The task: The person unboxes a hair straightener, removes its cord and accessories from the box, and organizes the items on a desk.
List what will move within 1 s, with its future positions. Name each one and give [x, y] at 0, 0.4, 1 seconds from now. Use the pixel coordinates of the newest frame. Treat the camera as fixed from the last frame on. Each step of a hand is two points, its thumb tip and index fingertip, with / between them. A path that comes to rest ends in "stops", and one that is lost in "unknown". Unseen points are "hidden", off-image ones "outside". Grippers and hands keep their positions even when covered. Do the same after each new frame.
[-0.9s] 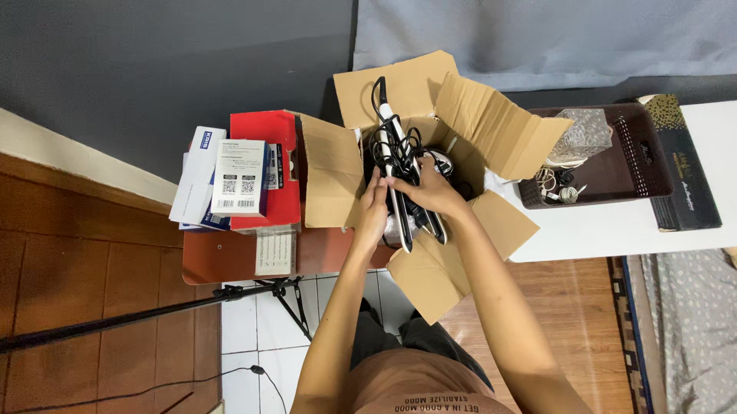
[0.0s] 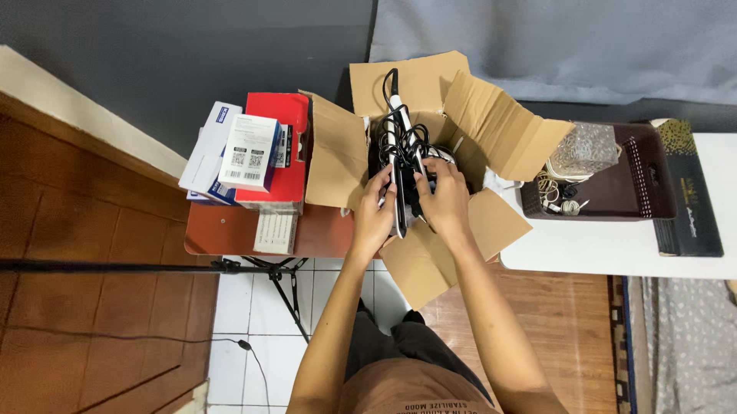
left hand: [394, 184]/[391, 163] [311, 205]/[292, 187] [317, 207]/[245, 191]
right hand: [418, 175]/[426, 163] [377, 218]/[374, 206] [315, 221]/[321, 192]

